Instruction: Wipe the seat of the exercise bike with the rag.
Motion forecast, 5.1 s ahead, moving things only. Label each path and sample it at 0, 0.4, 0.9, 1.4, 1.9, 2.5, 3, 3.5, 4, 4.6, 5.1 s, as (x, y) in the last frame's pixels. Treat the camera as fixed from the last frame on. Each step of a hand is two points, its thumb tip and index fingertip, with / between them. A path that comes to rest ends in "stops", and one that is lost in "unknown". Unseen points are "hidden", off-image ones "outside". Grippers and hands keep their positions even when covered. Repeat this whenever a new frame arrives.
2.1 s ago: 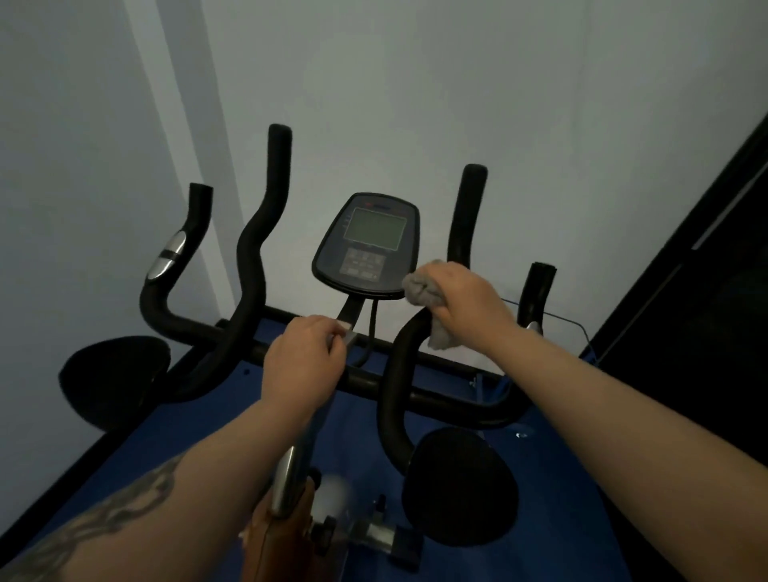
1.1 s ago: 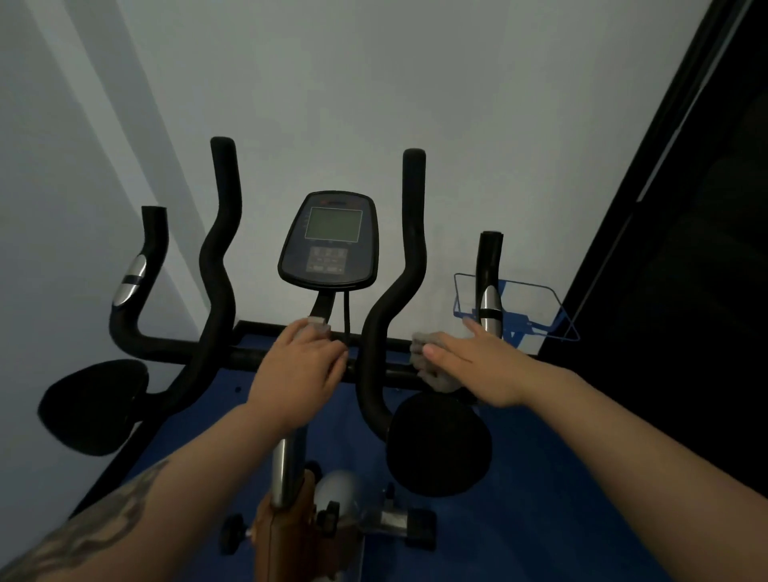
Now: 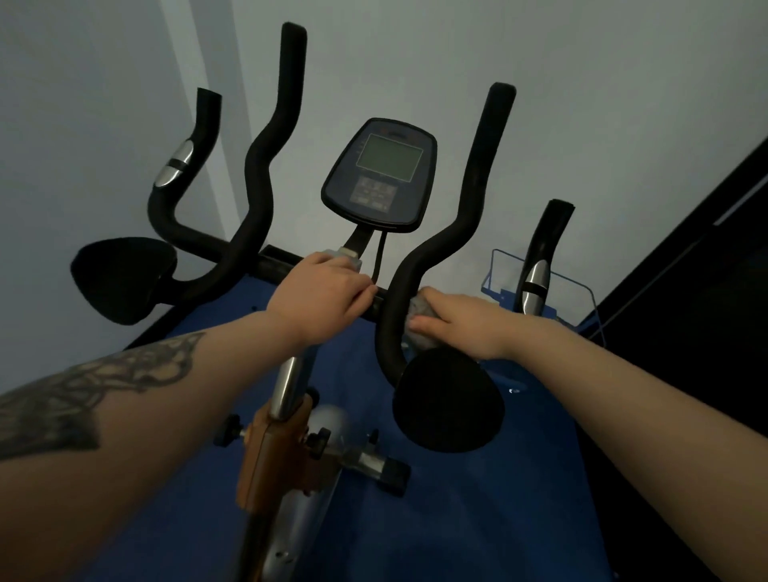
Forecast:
gray rag: (420, 322) (424, 315) (422, 315) (439, 320) (440, 327) (424, 317) (427, 322) (444, 324) (533, 322) (547, 221) (547, 215)
left hand: (372, 283)/(362, 296) (371, 283)/(358, 299) (369, 282)/(356, 301) (369, 282)/(356, 301) (368, 283)/(358, 301) (370, 284)/(357, 302) (370, 284)/(355, 299) (435, 258)/(431, 230) (451, 243)/(455, 213) stops
right hand: (406, 321)/(407, 308) (416, 309)/(425, 315) (418, 310)/(425, 313) (434, 332)/(443, 319) (440, 343)/(430, 309) (410, 338)/(421, 311) (410, 308)/(418, 304) (439, 331)/(444, 305) (530, 308)/(558, 296) (543, 200)/(568, 190) (555, 186)/(553, 203)

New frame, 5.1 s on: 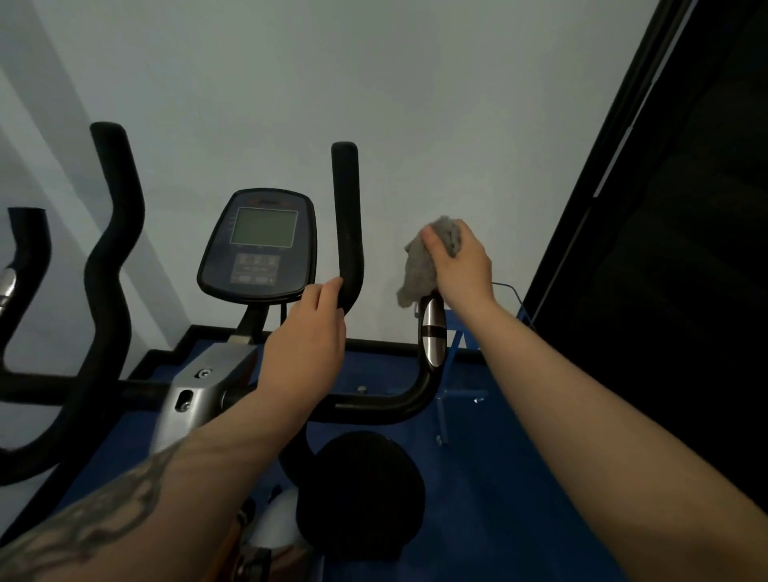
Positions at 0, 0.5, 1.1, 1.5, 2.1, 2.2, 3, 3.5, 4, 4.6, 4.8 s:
gray rag: (427, 256) (416, 249) (426, 245) (429, 250) (428, 296) (428, 285) (423, 354) (447, 367) (405, 386) (338, 399) (354, 395)
left hand: (338, 311)/(336, 279) (341, 310)/(339, 279) (340, 310)/(339, 278) (339, 312)/(338, 280) (341, 316)/(340, 285) (339, 314)/(337, 284) (324, 332)/(319, 295) (321, 332)/(308, 303) (307, 342)/(309, 310) (211, 350)/(222, 364) (186, 345)/(209, 354)
right hand: (426, 228)/(429, 243) (421, 221)/(422, 228) (416, 226)/(421, 226) (416, 240)/(432, 233) (414, 280)/(424, 274) (412, 269)/(419, 264) (421, 325)/(421, 321) (439, 357)/(479, 325) (377, 402)/(393, 393) (316, 392)/(325, 393) (347, 414)/(359, 405)

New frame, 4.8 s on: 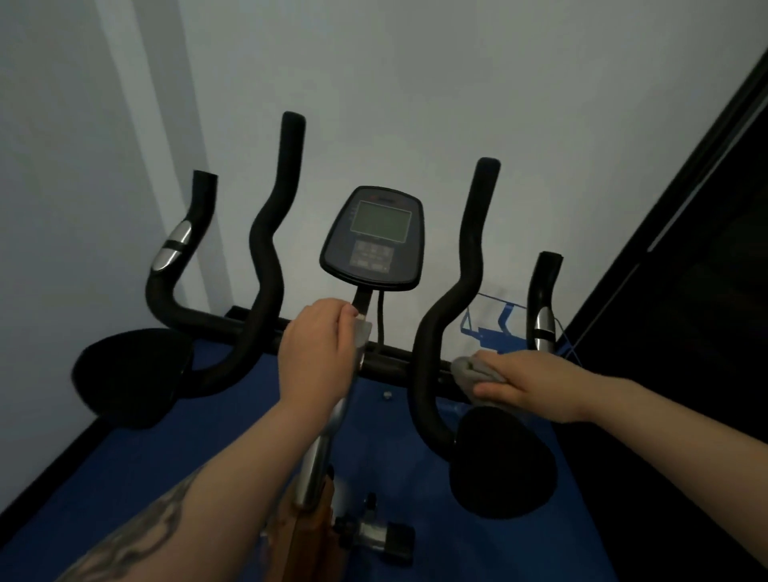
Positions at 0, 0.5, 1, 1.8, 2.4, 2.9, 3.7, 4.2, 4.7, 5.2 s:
gray rag: (475, 378) (521, 380) (512, 369) (375, 362) (369, 357) (378, 355) (381, 359) (377, 354) (467, 310) (464, 289)
left hand: (344, 307)/(354, 319) (349, 311)/(356, 318) (332, 336)/(349, 314) (327, 334)/(344, 323) (328, 334)/(346, 324) (329, 337)/(346, 330) (327, 344)/(346, 325) (328, 344)/(347, 327) (423, 297)/(434, 293) (442, 310)/(434, 319)
right hand: (470, 393)/(477, 388) (508, 380)/(493, 360) (503, 381)/(489, 372) (366, 380)/(378, 340) (362, 372)/(383, 358) (361, 358)/(388, 355) (375, 358)/(396, 353) (364, 355)/(386, 350) (483, 294)/(484, 295) (471, 275)/(478, 277)

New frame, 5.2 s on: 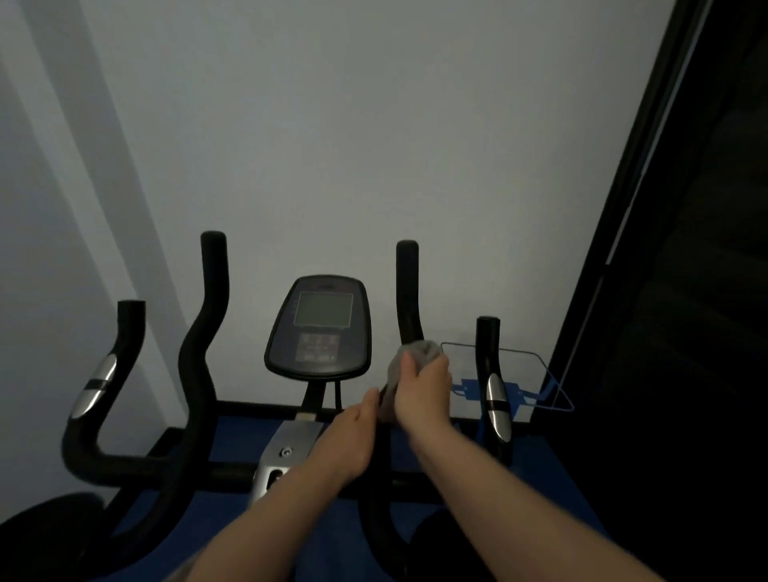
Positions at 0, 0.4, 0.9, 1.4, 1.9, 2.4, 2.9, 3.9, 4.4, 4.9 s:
gray rag: (409, 366) (410, 303) (415, 315) (416, 305) (410, 323) (422, 358) (409, 356) (400, 372) (351, 412) (346, 456)
left hand: (388, 395)/(388, 401) (359, 406)/(361, 395) (366, 409)/(367, 401) (367, 412)/(369, 408) (360, 413)/(363, 407) (360, 402)/(373, 410) (363, 404)/(376, 402) (330, 409)/(334, 407) (288, 423)/(313, 418) (273, 440)/(292, 436)
right hand: (411, 351)/(422, 349) (402, 300)/(412, 292) (413, 309)/(415, 304) (406, 289)/(410, 274) (409, 306)/(422, 297) (425, 336)/(455, 346) (412, 324)/(416, 324) (394, 371)/(390, 357) (337, 423)/(353, 412) (330, 466)/(328, 447)

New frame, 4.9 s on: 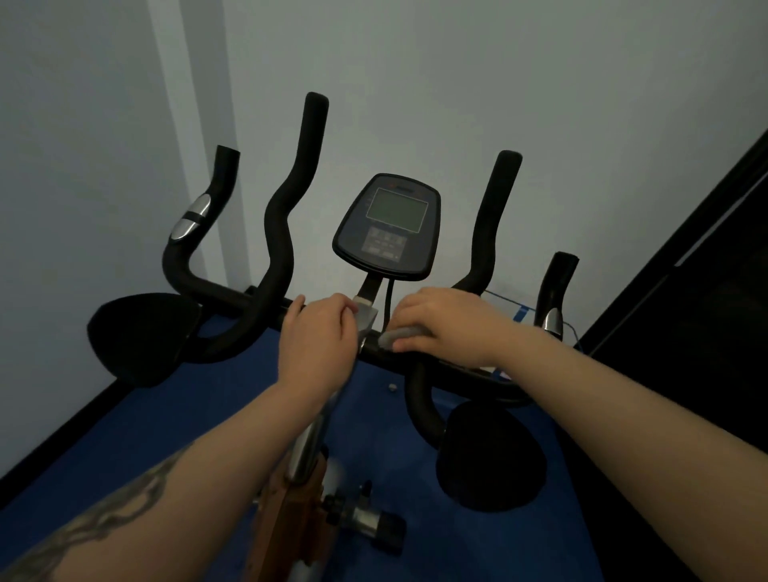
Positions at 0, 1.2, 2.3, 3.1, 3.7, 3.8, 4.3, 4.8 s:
gray rag: (402, 337) (404, 321) (362, 326) (389, 307) (476, 355) (476, 368) (550, 324) (554, 304)
left hand: (341, 305)/(355, 309) (333, 310)/(349, 311) (305, 319)/(322, 300) (324, 321)/(344, 310) (442, 327)/(447, 289) (444, 329)/(448, 290) (457, 305)/(467, 281) (457, 304)/(466, 279)
right hand: (388, 340)/(385, 327) (390, 329)/(386, 317) (349, 313)/(339, 316) (379, 298)/(374, 286) (464, 364)/(465, 351) (460, 381)/(457, 366) (539, 324)/(558, 295) (560, 287)/(559, 287)

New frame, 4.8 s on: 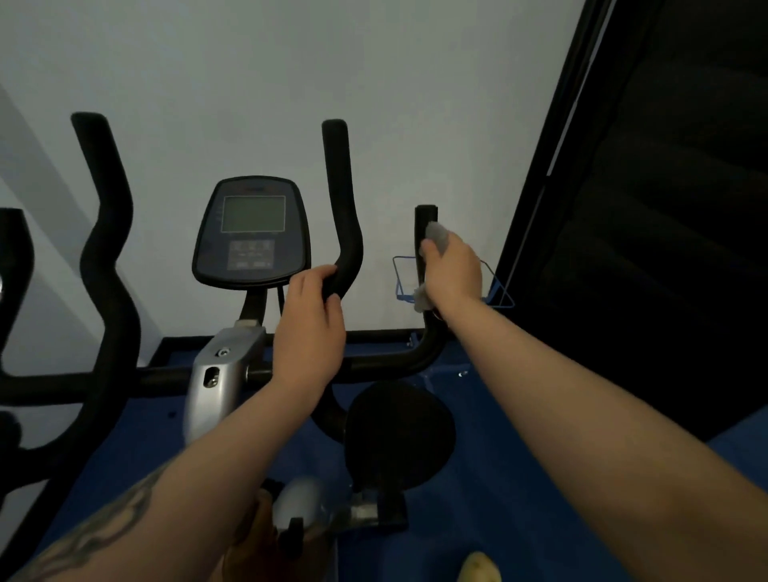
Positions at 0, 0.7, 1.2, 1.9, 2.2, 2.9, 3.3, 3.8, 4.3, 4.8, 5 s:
gray rag: (432, 254) (412, 392) (395, 409) (363, 435) (359, 428) (359, 378) (369, 379) (371, 423) (446, 442) (443, 435) (426, 386)
left hand: (332, 292)/(333, 264) (325, 329)/(312, 291) (323, 333)/(312, 296) stops
right hand: (429, 237)/(432, 236) (413, 396)/(397, 365) (406, 435)/(394, 399) (350, 459)/(366, 403) (347, 458)/(364, 397) (350, 393)/(360, 344) (367, 402)/(370, 352) (382, 445)/(358, 396) (429, 450)/(450, 408) (431, 432)/(451, 396) (417, 382)/(425, 345)

